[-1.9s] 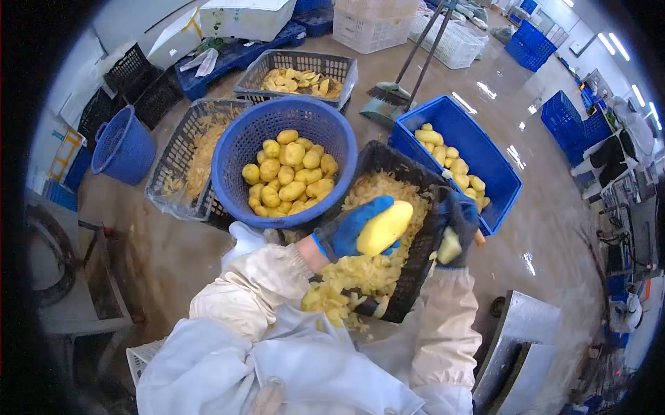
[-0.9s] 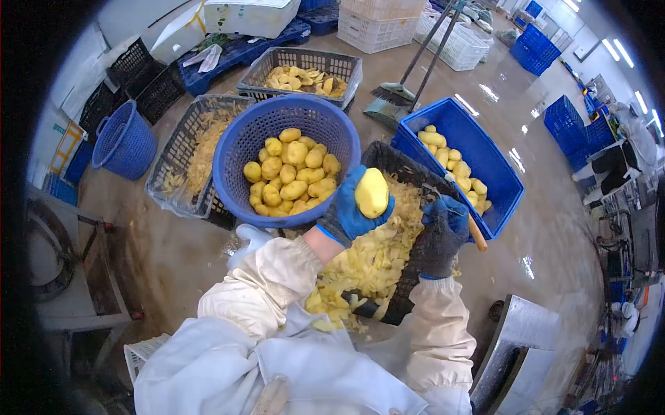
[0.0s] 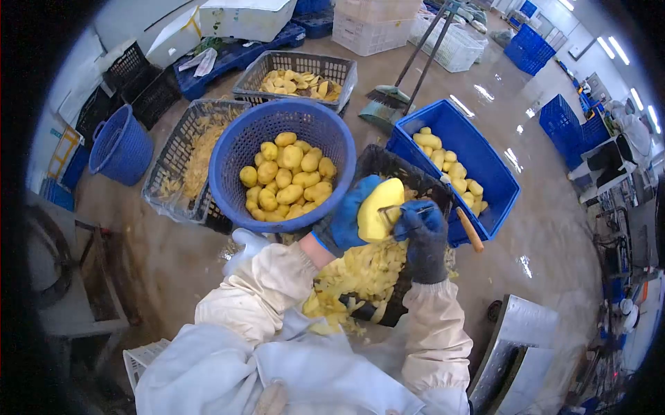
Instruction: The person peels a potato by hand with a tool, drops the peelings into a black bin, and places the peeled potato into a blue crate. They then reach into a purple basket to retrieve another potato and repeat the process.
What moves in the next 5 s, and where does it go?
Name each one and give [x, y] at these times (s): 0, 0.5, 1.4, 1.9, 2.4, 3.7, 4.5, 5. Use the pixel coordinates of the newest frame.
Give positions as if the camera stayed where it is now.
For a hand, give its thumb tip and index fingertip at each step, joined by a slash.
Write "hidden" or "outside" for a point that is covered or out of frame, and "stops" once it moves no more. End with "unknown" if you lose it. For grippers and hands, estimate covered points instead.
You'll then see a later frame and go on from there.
metal vegetable peeler: [393, 214] [393, 213] [437, 201] [436, 205] [399, 212] [422, 201] [432, 203] [423, 207]
large yellow potato: [380, 210] [378, 216] [391, 244] [393, 232] [381, 220] [381, 219] [389, 234] [382, 215]
left hand: [368, 176]/[397, 185] [393, 215]/[405, 200] [400, 236]/[414, 224] [404, 238]/[410, 205] [385, 198]/[401, 205] [377, 194]/[397, 202] [394, 215]/[413, 218] [378, 193]/[401, 200]
right hand: [410, 212]/[408, 210] [414, 213]/[414, 208] [445, 205]/[442, 206] [441, 209]/[438, 206] [417, 212]/[415, 213] [430, 208]/[429, 204] [443, 203]/[440, 206] [422, 215]/[425, 213]

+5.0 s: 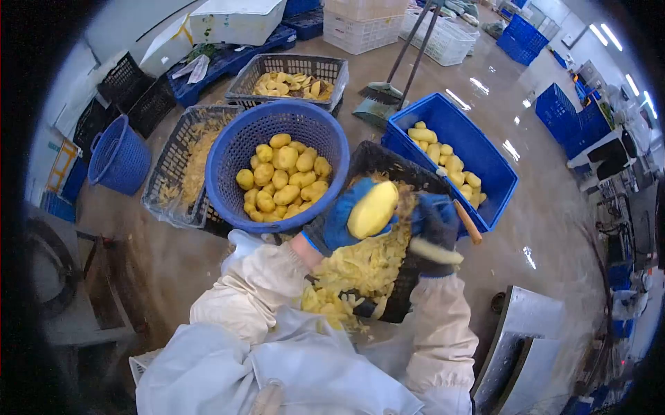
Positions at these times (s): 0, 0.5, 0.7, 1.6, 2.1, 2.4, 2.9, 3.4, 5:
metal vegetable peeler: [415, 199] [402, 213] [390, 218] [448, 197] [441, 201] [432, 203] [436, 216] [427, 225] [394, 217]
large yellow potato: [373, 210] [370, 204] [369, 207] [386, 227] [393, 227] [375, 214] [387, 225] [370, 222] hidden
oblong yellow potato: [286, 195] [286, 195] [286, 195] [286, 195] [286, 195] [286, 195] [286, 195] [286, 195] [316, 159]
left hand: [368, 188]/[392, 194] [364, 182]/[389, 191] [356, 179]/[382, 186] [381, 205]/[403, 213] [397, 240]/[403, 206] [368, 190]/[394, 199] [379, 202]/[400, 213] [364, 205]/[378, 211] [332, 164]/[338, 157]
right hand: [414, 207]/[417, 205] [413, 209]/[411, 210] [408, 208]/[408, 207] [452, 191]/[447, 191] [458, 201]/[453, 201] [445, 204]/[442, 207] [450, 211]/[445, 217] [436, 228]/[434, 227] [396, 210]/[396, 212]

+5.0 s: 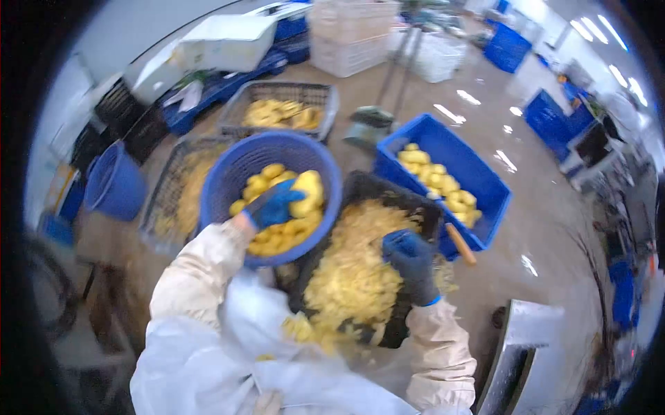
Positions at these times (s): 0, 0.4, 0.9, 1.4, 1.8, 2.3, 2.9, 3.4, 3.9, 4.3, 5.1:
metal vegetable peeler: [384, 249] [380, 242] [415, 227] [402, 238] [386, 242] [365, 252] [403, 228] [422, 223] [410, 226] stops
oblong yellow potato: [306, 194] [359, 260] [373, 269] [365, 245] [361, 241] [365, 236] [369, 254] [371, 258] [370, 261] [371, 264] [373, 257]
left hand: [322, 198]/[328, 190] [358, 239]/[379, 245] [371, 246]/[390, 259] [360, 226]/[379, 230] [358, 223]/[374, 223] [358, 216]/[376, 220] [364, 230]/[382, 236] [369, 233]/[388, 243] [367, 236]/[384, 239] [366, 235]/[389, 247] [368, 232]/[388, 241]
right hand: [386, 243]/[387, 244] [389, 241]/[390, 238] [411, 231]/[413, 227] [412, 238]/[409, 236] [401, 242]/[401, 240] [382, 247]/[387, 239] [415, 230]/[415, 226] [422, 228]/[420, 229] [407, 233]/[408, 234] [409, 235]/[412, 232] [409, 229]/[410, 227]

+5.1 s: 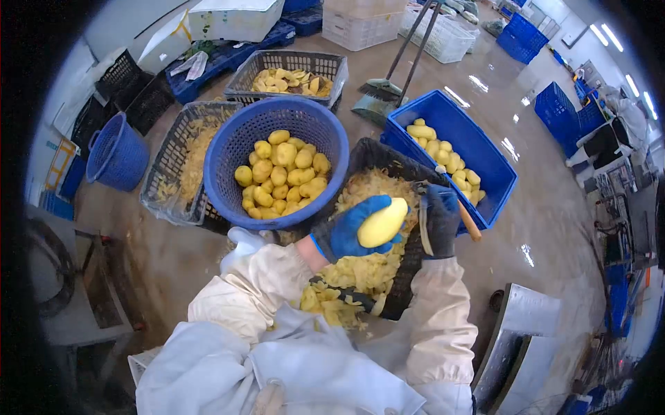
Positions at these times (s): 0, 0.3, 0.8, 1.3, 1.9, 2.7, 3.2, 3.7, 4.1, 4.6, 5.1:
metal vegetable peeler: [421, 191] [381, 209] [407, 210] [428, 199] [376, 213] [379, 206] [394, 202] [431, 191] [426, 198] [433, 201] [404, 218]
oblong yellow potato: [382, 222] [375, 207] [392, 216] [389, 209] [376, 200] [372, 206] [375, 214] [383, 225] [388, 217] [383, 219] [450, 173]
left hand: [380, 194]/[399, 205] [386, 196]/[387, 196] [397, 231]/[401, 192] [389, 211]/[399, 189] [372, 185]/[392, 188] [371, 190]/[386, 191] [378, 196]/[395, 203] [382, 205]/[399, 212] [394, 221]/[404, 195] [381, 197]/[401, 201] [374, 169]/[399, 165]
right hand: [420, 195]/[421, 194] [401, 206]/[402, 206] [440, 197]/[433, 201] [433, 201]/[433, 201] [397, 211]/[397, 209] [396, 204]/[395, 203] [412, 200]/[410, 200] [426, 201]/[426, 199] [439, 199]/[436, 202] [445, 201]/[441, 203] [413, 214]/[412, 217]

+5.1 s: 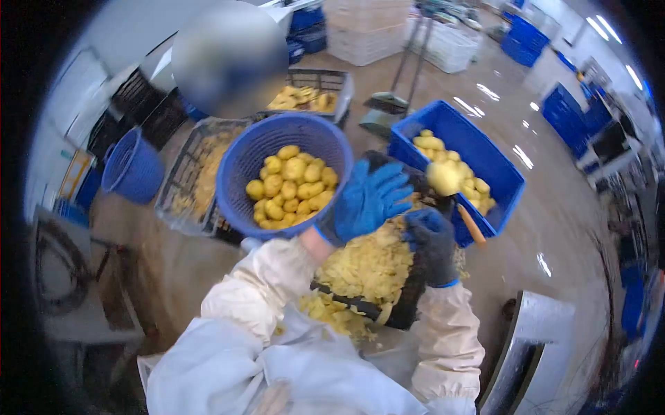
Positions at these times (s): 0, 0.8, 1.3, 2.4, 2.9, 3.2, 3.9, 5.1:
metal vegetable peeler: [401, 224] [386, 220] [376, 205] [374, 227] [378, 228] [373, 230] [436, 205] [396, 216]
broad oval yellow potato: [294, 169] [294, 168] [311, 154] [377, 221] [381, 224] [376, 215] [387, 235] [379, 222]
left hand: [369, 176]/[394, 173] [299, 172]/[297, 156] [317, 162]/[314, 136] [384, 226]/[392, 205] [369, 197]/[395, 206] [374, 209]/[394, 203] [378, 207]/[401, 214] [371, 199]/[397, 210]
right hand: [409, 220]/[410, 223] [389, 220]/[396, 222] [389, 202]/[389, 203] [406, 214]/[406, 217] [394, 224]/[397, 223] [396, 226]/[398, 223] [439, 205]/[436, 206] [408, 216]/[405, 219]

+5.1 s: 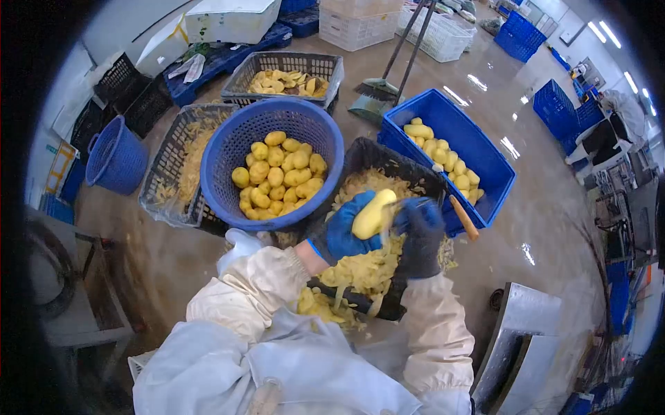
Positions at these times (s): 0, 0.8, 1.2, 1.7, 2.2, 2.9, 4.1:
metal vegetable peeler: [393, 209] [433, 198] [431, 199] [420, 199] [418, 204] [426, 197] [418, 203]
broad oval yellow potato: [374, 214] [381, 228] [382, 230] [386, 230] [386, 216] [391, 222] [377, 216]
left hand: [368, 190]/[394, 202] [379, 206]/[397, 216] [375, 203]/[399, 217] [391, 225]/[405, 211] [395, 234]/[400, 193] [390, 224]/[402, 197] [376, 192]/[395, 198]
right hand: [406, 210]/[402, 212] [426, 204]/[428, 198] [433, 199]/[431, 202] [428, 203]/[424, 205] [436, 202]/[430, 204] [431, 199]/[431, 199] [419, 206]/[418, 205]

